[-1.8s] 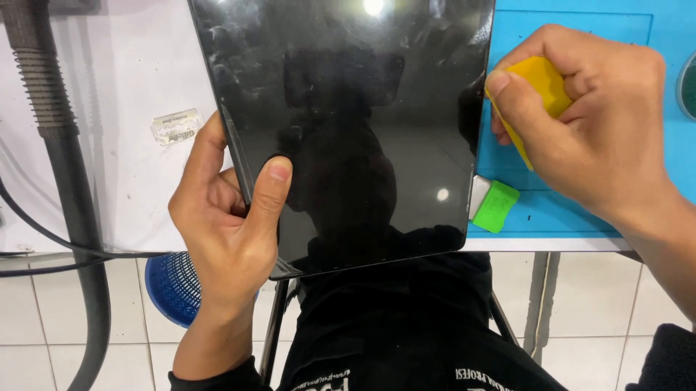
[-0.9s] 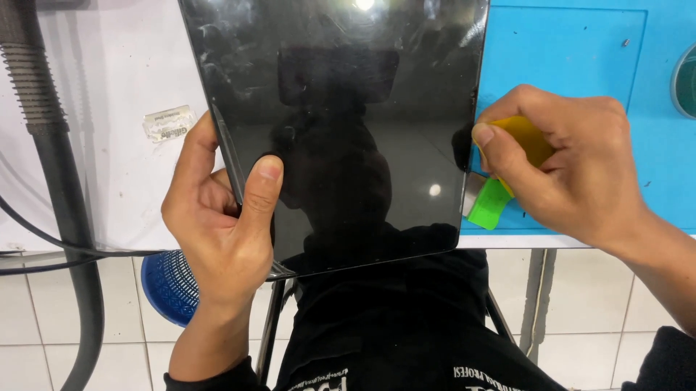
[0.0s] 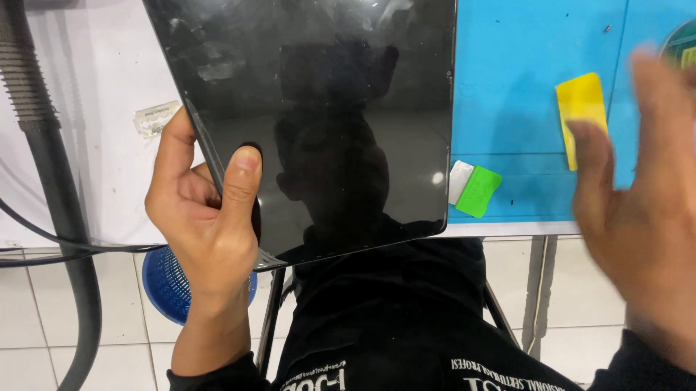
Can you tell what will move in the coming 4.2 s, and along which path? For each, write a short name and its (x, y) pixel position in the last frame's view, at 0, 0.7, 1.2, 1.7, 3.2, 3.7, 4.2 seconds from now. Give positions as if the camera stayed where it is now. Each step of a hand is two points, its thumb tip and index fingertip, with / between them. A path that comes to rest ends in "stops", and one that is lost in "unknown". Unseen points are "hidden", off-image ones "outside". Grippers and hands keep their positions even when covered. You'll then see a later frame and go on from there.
black tablet: (321, 103) (322, 83) (310, 78) (285, 83) (284, 81) (283, 72) (343, 81)
green-handled metal pry blade: (474, 189) (524, 108) (535, 119) (531, 144) (547, 119) (550, 118) (544, 139)
left hand: (250, 150)/(219, 102) (253, 173)/(210, 123) (257, 194)/(206, 146) (265, 231)/(201, 188) (261, 216)/(206, 171) (262, 211)/(197, 162) (259, 143)/(214, 79)
right hand: (562, 132)/(605, 86) (506, 110)/(528, 113) (518, 111)/(547, 123) (521, 134)/(541, 144) (532, 117)/(517, 133) (534, 116)/(521, 137) (534, 144)/(522, 143)

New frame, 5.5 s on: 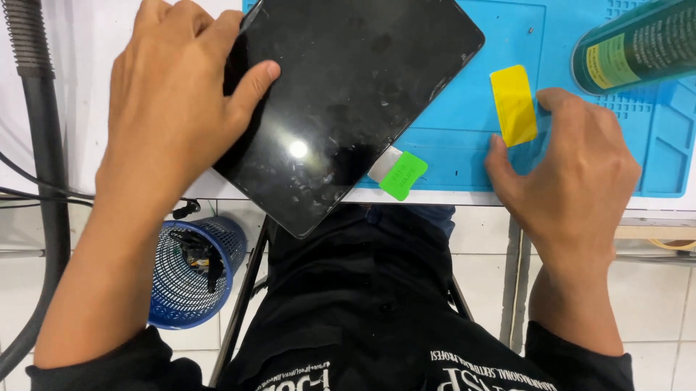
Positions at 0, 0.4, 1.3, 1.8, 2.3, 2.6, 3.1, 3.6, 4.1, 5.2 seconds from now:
black tablet: (337, 92) (348, 70) (344, 94) stops
yellow plastic card: (513, 105) (525, 89) (524, 245) (551, 225) (553, 226) (560, 214) (553, 191) (548, 210) (545, 207) (537, 231)
black and green scissors: hidden hidden (663, 215) (663, 215) (680, 235) outside (643, 275) (592, 274) (587, 270) (646, 176)
white drawer with wooden front: (658, 229) (658, 229) outside outside stops
left hand: (273, 71)/(231, 39) (334, 119)/(308, 52) (586, 248)/(586, 238) (633, 234)/(619, 229) (632, 239)/(619, 230) (634, 231)/(613, 226) (630, 206)/(607, 198) (619, 223)/(600, 214) (618, 223)/(598, 216) (591, 245)/(590, 242)
right hand: (503, 138)/(543, 100) (562, 123)/(550, 108) (675, 240)/(667, 238) (618, 224)/(634, 239) (673, 249)/(670, 258) outside (613, 321)/(557, 269) (564, 312)/(547, 280) (552, 307)/(549, 287) (617, 212)/(685, 183)

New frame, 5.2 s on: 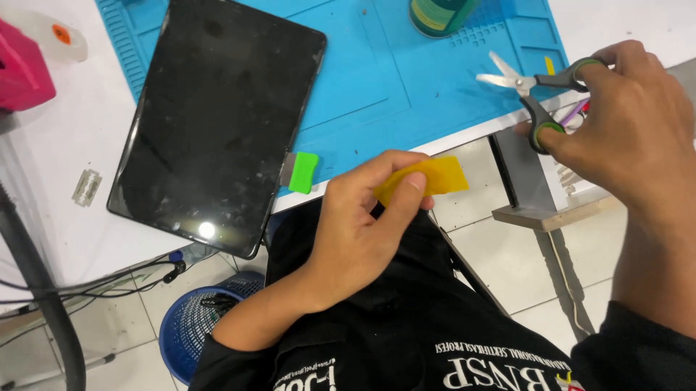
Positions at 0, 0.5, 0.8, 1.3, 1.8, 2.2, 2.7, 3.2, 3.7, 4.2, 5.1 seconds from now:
yellow plastic card: (424, 179) (347, 262) (360, 252) (349, 146) (340, 154) (342, 153) (337, 154) (338, 155) (334, 155) (333, 158) (333, 163)
black and green scissors: (535, 87) (494, 97) stops
left hand: (419, 176)/(438, 173) (324, 261)/(334, 251) (333, 249)/(348, 243) (279, 186)/(277, 174) stops
right hand: (531, 130)/(579, 78) (457, 179)/(442, 152) (361, 248)/(364, 243) (322, 133)/(329, 120) (307, 139)/(314, 133) (306, 141)/(316, 139) (300, 140)/(310, 141) (303, 140)/(315, 137) (298, 142)/(309, 144) (300, 142)/(309, 144) (305, 141)/(314, 141)

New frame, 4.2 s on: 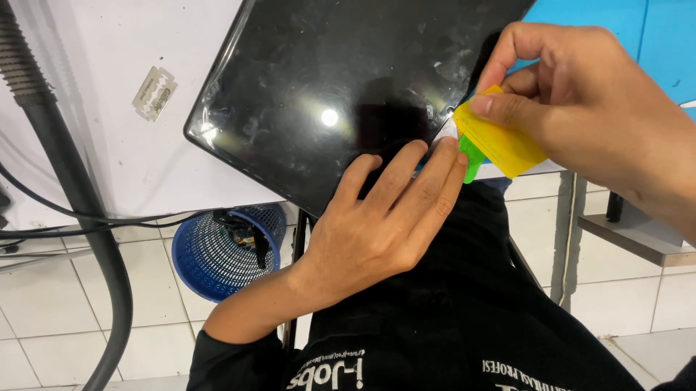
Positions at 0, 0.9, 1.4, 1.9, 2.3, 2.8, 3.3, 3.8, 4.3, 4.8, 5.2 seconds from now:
black tablet: (364, 74) (364, 74) (364, 74) (370, 58) (373, 55) (372, 42) outside outside outside outside outside
yellow plastic card: (501, 134) (496, 140) (493, 140) (500, 138) (504, 131) (506, 134) (585, 18) (624, 11) (611, 25) (610, 24) (629, 19)
green-handled metal pry blade: (469, 153) (463, 154) (461, 156) (668, 17) stops
left hand: (450, 172)/(456, 157) (449, 172)/(456, 154) (440, 172)/(452, 153) (344, 107)/(256, 33) (368, 118)/(216, 7) (289, 50)/(183, 42) (271, 87)/(216, 62) (285, 115)/(216, 103) (279, 84)/(220, 66) (280, 77)/(220, 50) (286, 77)/(225, 54)
right hand: (470, 102)/(484, 109) (476, 102)/(491, 106) (463, 101)/(481, 105) (460, 114)/(479, 103) (464, 225)/(517, 192) (500, 153)/(522, 179) outside outside/(589, 51) outside/(594, 20) outside/(591, 34) outside/(594, 29)

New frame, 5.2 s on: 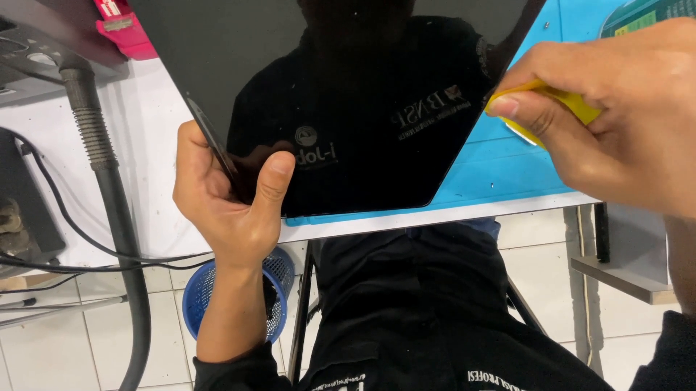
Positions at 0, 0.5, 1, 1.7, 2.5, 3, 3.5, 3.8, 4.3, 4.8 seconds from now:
black tablet: (335, 63) (336, 62) (341, 66) (340, 68) (342, 75) (342, 78) (339, 80) (338, 82) (342, 85) (342, 89)
yellow plastic card: (547, 99) (538, 97) (538, 95) (536, 103) (529, 119) (518, 133) (507, 150) (503, 157) (495, 157) (490, 163)
left hand: (284, 152)/(244, 137) (281, 151)/(244, 132) (285, 153)/(248, 135) (285, 152)/(247, 138) (285, 154)/(247, 136) (286, 156)/(249, 141) (283, 158)/(246, 148) stops
right hand: (494, 96)/(498, 113) (484, 115)/(483, 129) (494, 99)/(508, 135) (487, 108)/(507, 146) (485, 125)/(501, 147) (481, 141)/(497, 161) (472, 161)/(482, 170) (474, 164)/(495, 181) (472, 169)/(480, 179) (469, 173)/(485, 185)

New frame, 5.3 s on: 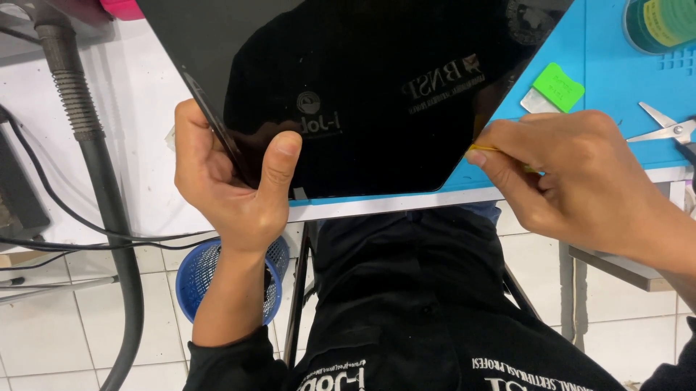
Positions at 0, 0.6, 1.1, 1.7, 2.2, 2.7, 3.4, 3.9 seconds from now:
black tablet: (353, 54) (354, 57) (353, 59) (349, 53) (356, 58) (353, 71) (356, 71) (359, 71)
yellow plastic card: (492, 150) (486, 154) (479, 158) (481, 158) (485, 155) (480, 158) (479, 162) (475, 200)
right hand: (479, 158)/(489, 169) (474, 161)/(485, 174) (473, 165)/(482, 176) (475, 167)/(488, 182) (478, 166)/(514, 189) (476, 159)/(490, 179) (473, 166)/(480, 179) (477, 205)/(459, 211)

